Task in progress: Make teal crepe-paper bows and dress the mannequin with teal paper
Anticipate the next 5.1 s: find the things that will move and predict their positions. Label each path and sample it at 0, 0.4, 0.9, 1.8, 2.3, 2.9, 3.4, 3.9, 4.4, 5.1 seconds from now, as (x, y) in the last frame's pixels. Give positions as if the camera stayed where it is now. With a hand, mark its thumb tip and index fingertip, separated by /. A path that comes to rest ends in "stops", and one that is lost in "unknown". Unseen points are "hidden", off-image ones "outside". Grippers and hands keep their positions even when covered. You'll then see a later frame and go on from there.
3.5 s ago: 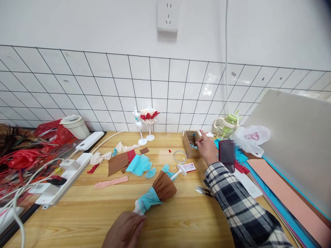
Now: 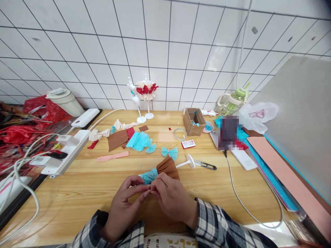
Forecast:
left hand: (146, 190)/(148, 183) (145, 188)/(147, 184) (143, 188)/(147, 186) (143, 184)/(146, 183) (145, 183)/(146, 182) (144, 181)/(145, 174) (145, 176)/(147, 171) (148, 173)/(148, 167) (148, 173)/(144, 162) (133, 171)/(137, 170)
right hand: (155, 191)/(152, 193) (153, 180)/(153, 181) (149, 183)/(151, 183) (152, 192)/(155, 185) (156, 181)/(159, 182) (156, 180)/(159, 181) (157, 184)/(155, 183) (161, 181)/(161, 180) (167, 178)/(164, 176) (190, 170)/(187, 161)

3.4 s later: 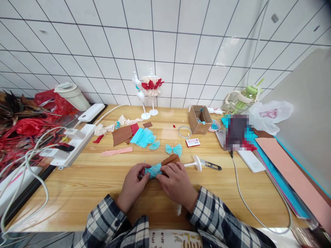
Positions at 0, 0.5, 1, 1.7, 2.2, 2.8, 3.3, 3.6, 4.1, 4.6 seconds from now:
mini mannequin in teal and brown paper dress: (162, 167) (164, 167) (164, 166) (164, 169) (157, 170) (168, 147) (158, 160) (158, 163) (157, 165) (158, 167)
left hand: (149, 172)/(150, 168) (151, 170)/(151, 164) (151, 170)/(147, 158) (137, 167)/(140, 166) (121, 156)/(122, 148) (148, 162)/(150, 156) (154, 147)/(151, 132) (158, 151)/(150, 135) (161, 151)/(152, 131) (162, 159)/(153, 130)
right hand: (160, 181)/(158, 179) (165, 178)/(165, 177) (170, 175)/(168, 174) (194, 169)/(191, 159) (179, 180)/(181, 180) (172, 178)/(173, 185) (168, 179)/(170, 184) (167, 181)/(169, 184) stops

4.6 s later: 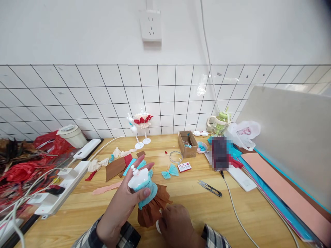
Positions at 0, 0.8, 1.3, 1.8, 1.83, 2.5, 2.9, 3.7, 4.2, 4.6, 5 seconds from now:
mini mannequin in teal and brown paper dress: (150, 198) (148, 200) (147, 205) (148, 204) (148, 203) (156, 193) (156, 188) (160, 187) (143, 222) (149, 218) (151, 219)
left hand: (149, 188)/(143, 161) (141, 178)/(137, 163) (145, 182)/(134, 164) (142, 179)/(136, 165) (141, 178)/(136, 164) (149, 179)/(144, 163) (153, 184)/(147, 170) (162, 201)/(154, 179) (136, 226)/(149, 213) (135, 205)/(142, 191) (157, 198)/(160, 191)
right hand: (163, 218)/(164, 220) (163, 218)/(164, 220) (161, 220)/(162, 221) (162, 219)/(162, 222) (162, 219)/(162, 221) (163, 215)/(166, 219) (162, 215)/(166, 219) (159, 216)/(165, 223) (188, 220)/(180, 224) (169, 215)/(163, 208) (169, 210)/(165, 205)

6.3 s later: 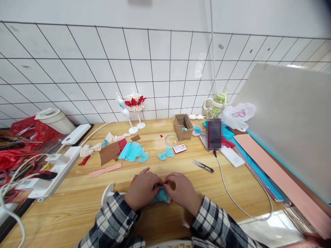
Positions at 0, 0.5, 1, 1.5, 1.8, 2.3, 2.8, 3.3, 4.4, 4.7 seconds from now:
mini mannequin in teal and brown paper dress: (152, 199) (153, 200) (153, 199) (151, 197) (150, 197) (151, 197) (152, 199) (152, 201) (147, 186) (147, 181)
left hand: (159, 187)/(163, 187) (158, 188)/(162, 188) (160, 188)/(161, 188) (155, 185)/(157, 180) (152, 185)/(156, 187) (159, 204)/(161, 194) (158, 202)/(162, 196) (156, 205)/(159, 200) (155, 200)/(156, 172) (153, 194)/(161, 184)
right hand: (165, 185)/(165, 185) (164, 188)/(163, 187) (165, 188)/(163, 187) (167, 188)/(165, 188) (167, 188)/(162, 185) (165, 200)/(161, 195) (164, 206)/(161, 195) (172, 212)/(170, 198) (175, 194)/(167, 186) (173, 196)/(166, 189)

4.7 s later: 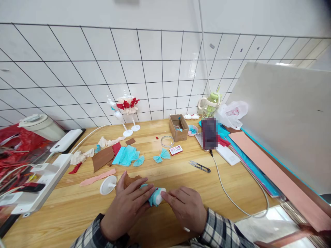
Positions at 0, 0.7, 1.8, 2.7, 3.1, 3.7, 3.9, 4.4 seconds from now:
mini mannequin in teal and brown paper dress: (142, 187) (141, 187) (132, 174) (146, 134) (145, 151) (146, 135) stops
right hand: (170, 201)/(162, 195) (169, 204)/(160, 197) (162, 165)/(156, 159) (164, 173)/(157, 170) (165, 173)/(159, 171) (162, 173)/(158, 172) stops

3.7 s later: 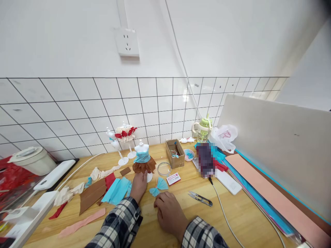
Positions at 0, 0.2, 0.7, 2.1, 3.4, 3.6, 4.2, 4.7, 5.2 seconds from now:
mini mannequin in teal and brown paper dress: (143, 163) (144, 163) (143, 162) (149, 178) (152, 181) (151, 183) (151, 182) (151, 185) (158, 177)
left hand: (146, 171)/(148, 175) (147, 171)/(149, 175) (147, 173)/(148, 175) (152, 197)/(155, 195) (153, 199)/(156, 192) (153, 199)/(155, 189) (151, 199)/(153, 195) (150, 200)/(153, 199) (151, 196)/(151, 194)
right hand: (160, 211)/(155, 209) (161, 211)/(155, 209) (161, 210)/(155, 208) (162, 197)/(160, 187) (164, 193)/(168, 191) (158, 192)/(160, 188) (159, 194)/(157, 200) (157, 197)/(159, 201) (164, 198)/(160, 201)

